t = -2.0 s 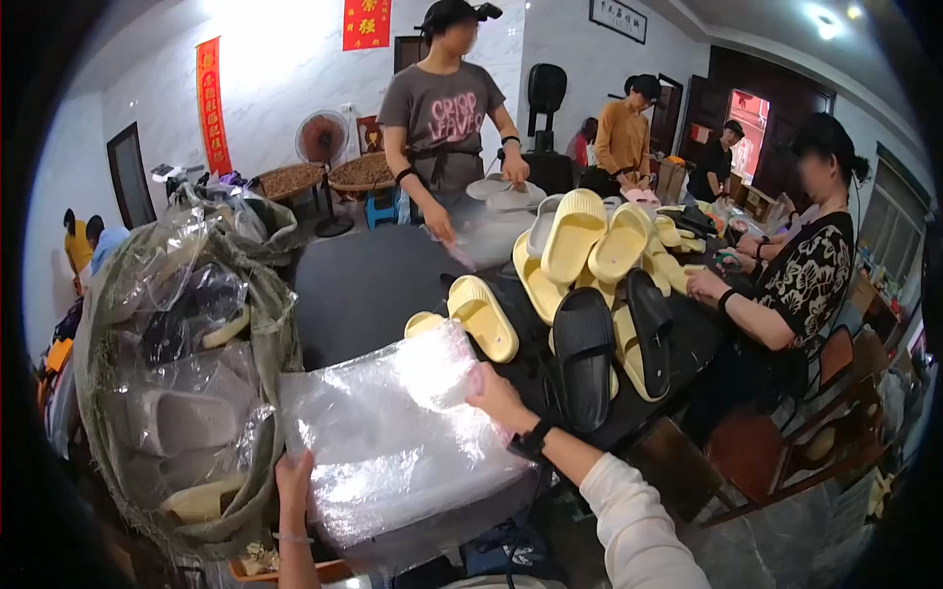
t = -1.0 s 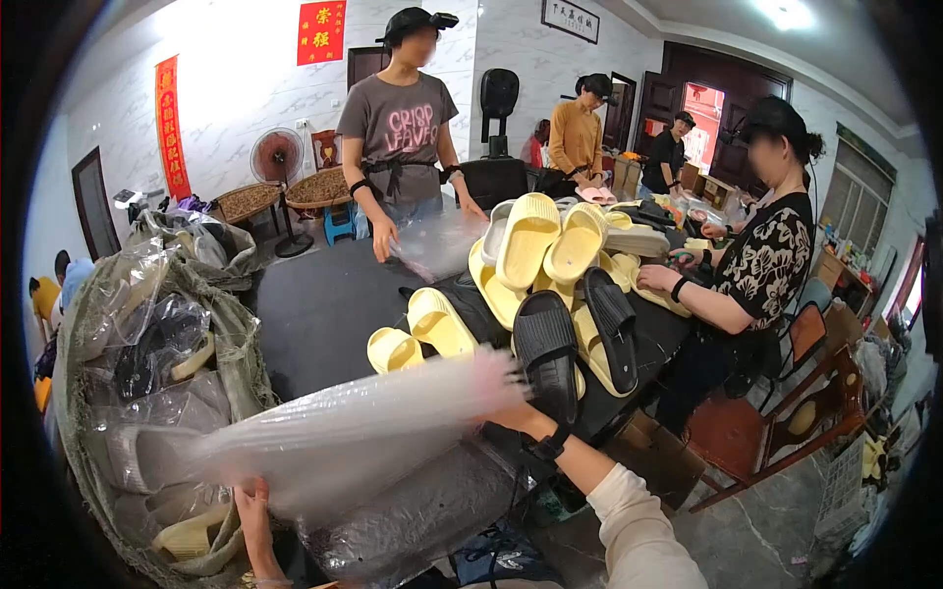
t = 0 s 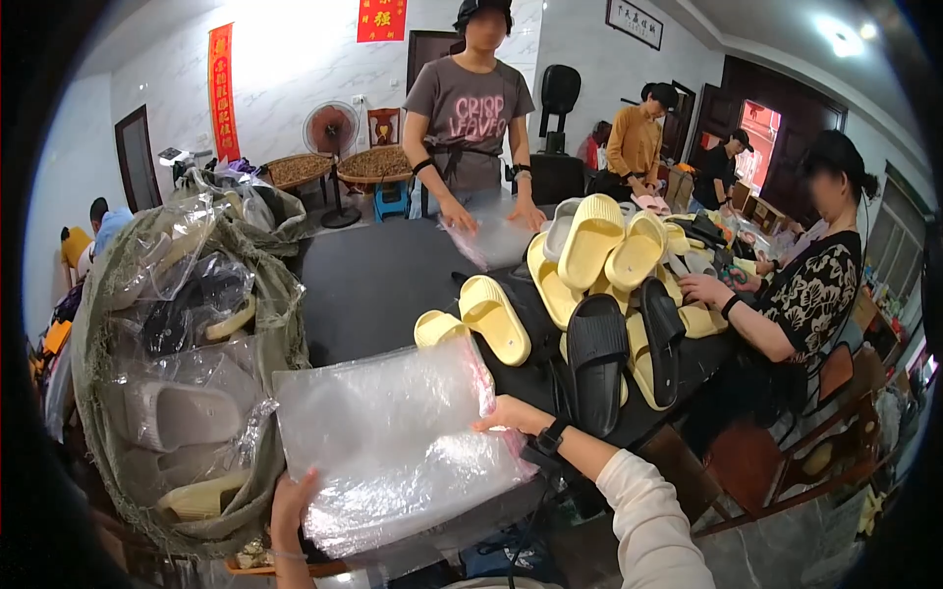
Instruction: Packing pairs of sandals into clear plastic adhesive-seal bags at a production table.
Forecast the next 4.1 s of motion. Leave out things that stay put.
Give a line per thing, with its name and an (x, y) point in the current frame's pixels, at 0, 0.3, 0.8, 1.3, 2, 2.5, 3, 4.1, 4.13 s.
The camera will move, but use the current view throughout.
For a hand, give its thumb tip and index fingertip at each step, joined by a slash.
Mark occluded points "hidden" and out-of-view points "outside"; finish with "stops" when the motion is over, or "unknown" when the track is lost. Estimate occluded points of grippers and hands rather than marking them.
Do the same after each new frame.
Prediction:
stack of clear plastic bags: (398, 445) (400, 439) (413, 449) (415, 434) (415, 437) (417, 438) (408, 447) (408, 458) (408, 457)
left hand: (314, 470)/(309, 464) (310, 467)/(308, 460) (329, 492)/(333, 485) (333, 468)/(329, 459) (337, 464)/(332, 460) (345, 476)/(343, 469) (346, 494)/(341, 481) stops
right hand: (472, 425)/(475, 423) (475, 422)/(476, 416) (491, 434)/(503, 429) (496, 414)/(495, 394) (473, 550)/(433, 557) (451, 533)/(433, 524) (421, 502)/(398, 479) (427, 543)/(403, 488) (418, 550)/(391, 494)

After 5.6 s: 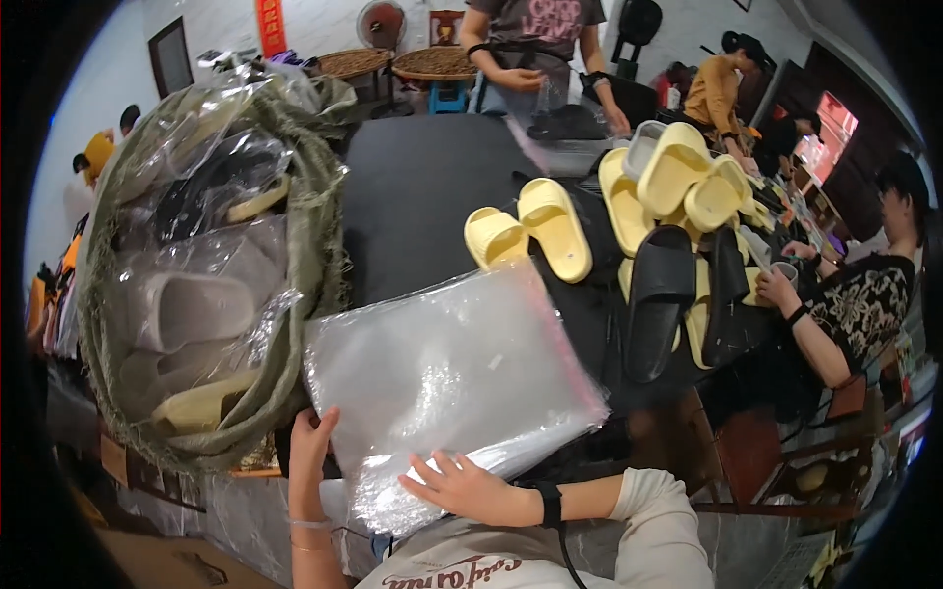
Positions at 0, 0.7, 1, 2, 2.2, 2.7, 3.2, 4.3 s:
stack of clear plastic bags: (446, 386) (447, 386) (434, 388) (464, 329) stops
pair of yellow sandals: (530, 236) (535, 237) (526, 244) (496, 335) stops
left hand: (335, 407)/(324, 412) (338, 407)/(333, 397) (338, 409)/(332, 398) (379, 331)/(356, 301) (403, 378)/(386, 344) (378, 381)/(337, 358) (398, 385)/(357, 352) unknown
right hand: (439, 489)/(404, 472) (521, 251)/(534, 241) (513, 234)/(523, 228) (484, 331)/(496, 311) (487, 328)/(495, 307) (488, 329)/(497, 307) (500, 332)/(504, 307) (494, 325)/(495, 302)

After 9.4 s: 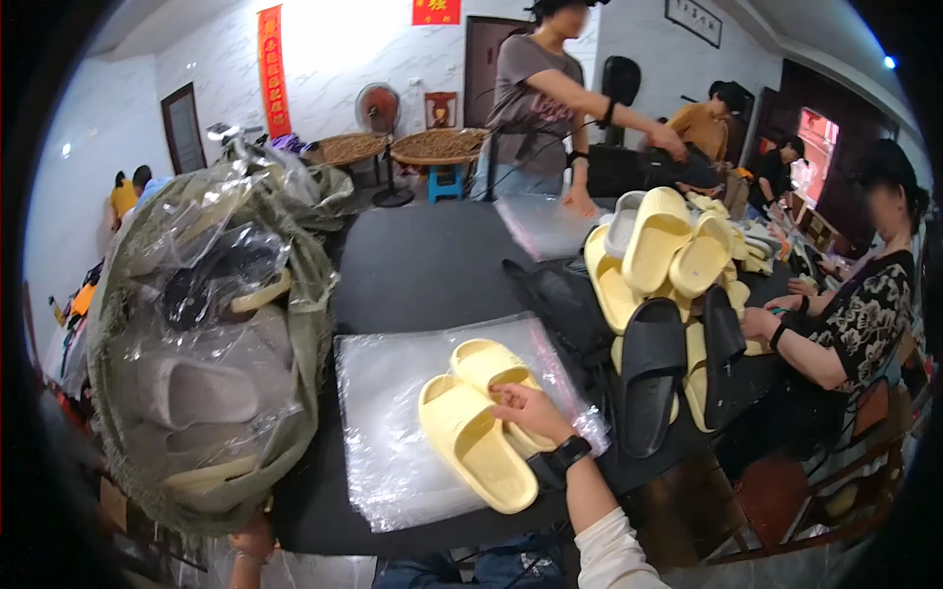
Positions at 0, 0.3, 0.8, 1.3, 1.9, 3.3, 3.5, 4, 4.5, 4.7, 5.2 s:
pair of yellow sandals: (486, 423) (486, 418) (484, 422) (487, 421) (548, 358) (653, 317) stops
pair of off-white sandals: (202, 409) (202, 409) (207, 407) (201, 358) (432, 381) (436, 410) stops
single clear plastic bag: (211, 398) (211, 398) (216, 395) (202, 363) (445, 368) (453, 410) stops
black slide sandal: (650, 377) (650, 377) (650, 377) (650, 377) (650, 377) (694, 323) (705, 318) (699, 378) (676, 351) (679, 359) (682, 362)
left hand: (271, 515)/(261, 496) (325, 586)/(324, 577) (175, 401)/(135, 370) (145, 328)/(110, 305) (354, 338)/(358, 338) (442, 485)/(414, 447) (443, 486)/(415, 446) (447, 481)/(422, 442) (443, 484)/(417, 445) stops
right hand: (492, 410)/(493, 390) (498, 405)/(497, 385) (494, 409)/(495, 389) (483, 417)/(495, 393) (550, 371)/(553, 354) (672, 309)/(699, 271) (684, 295)/(710, 264) (683, 335)/(694, 312) (673, 315)/(688, 294) (675, 329)/(686, 312) (550, 424)/(546, 403)

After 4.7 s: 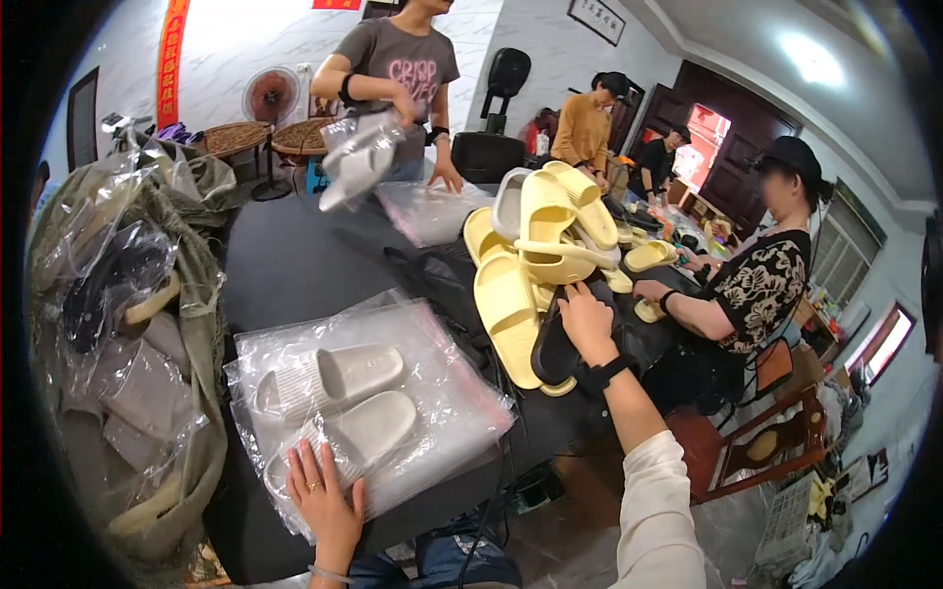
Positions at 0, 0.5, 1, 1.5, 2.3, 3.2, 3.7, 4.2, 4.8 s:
right hand: (560, 303)/(570, 287) (451, 407)/(443, 386) (395, 396)/(392, 376) (409, 381)/(396, 375) stops

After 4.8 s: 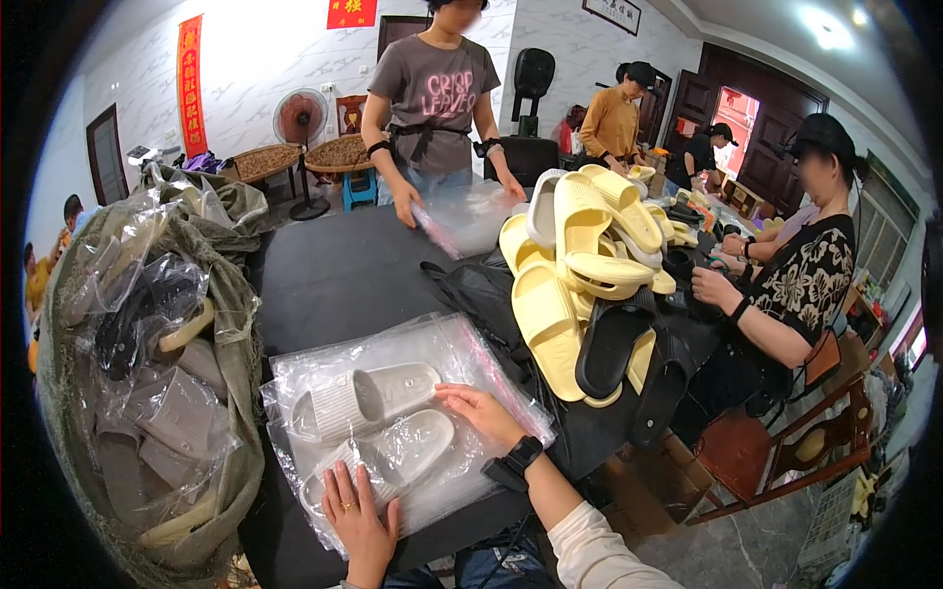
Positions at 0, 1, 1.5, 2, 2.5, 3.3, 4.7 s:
pair of off-white sandals: (371, 430) (371, 430) (371, 430) (371, 430) (371, 430) (384, 433) (542, 340)
right hand: (450, 401)/(437, 395) (453, 403)/(440, 398) (453, 401)/(439, 395) (455, 400)/(441, 398) (488, 381)/(503, 364) (439, 416)/(435, 406) (684, 321)/(670, 319)

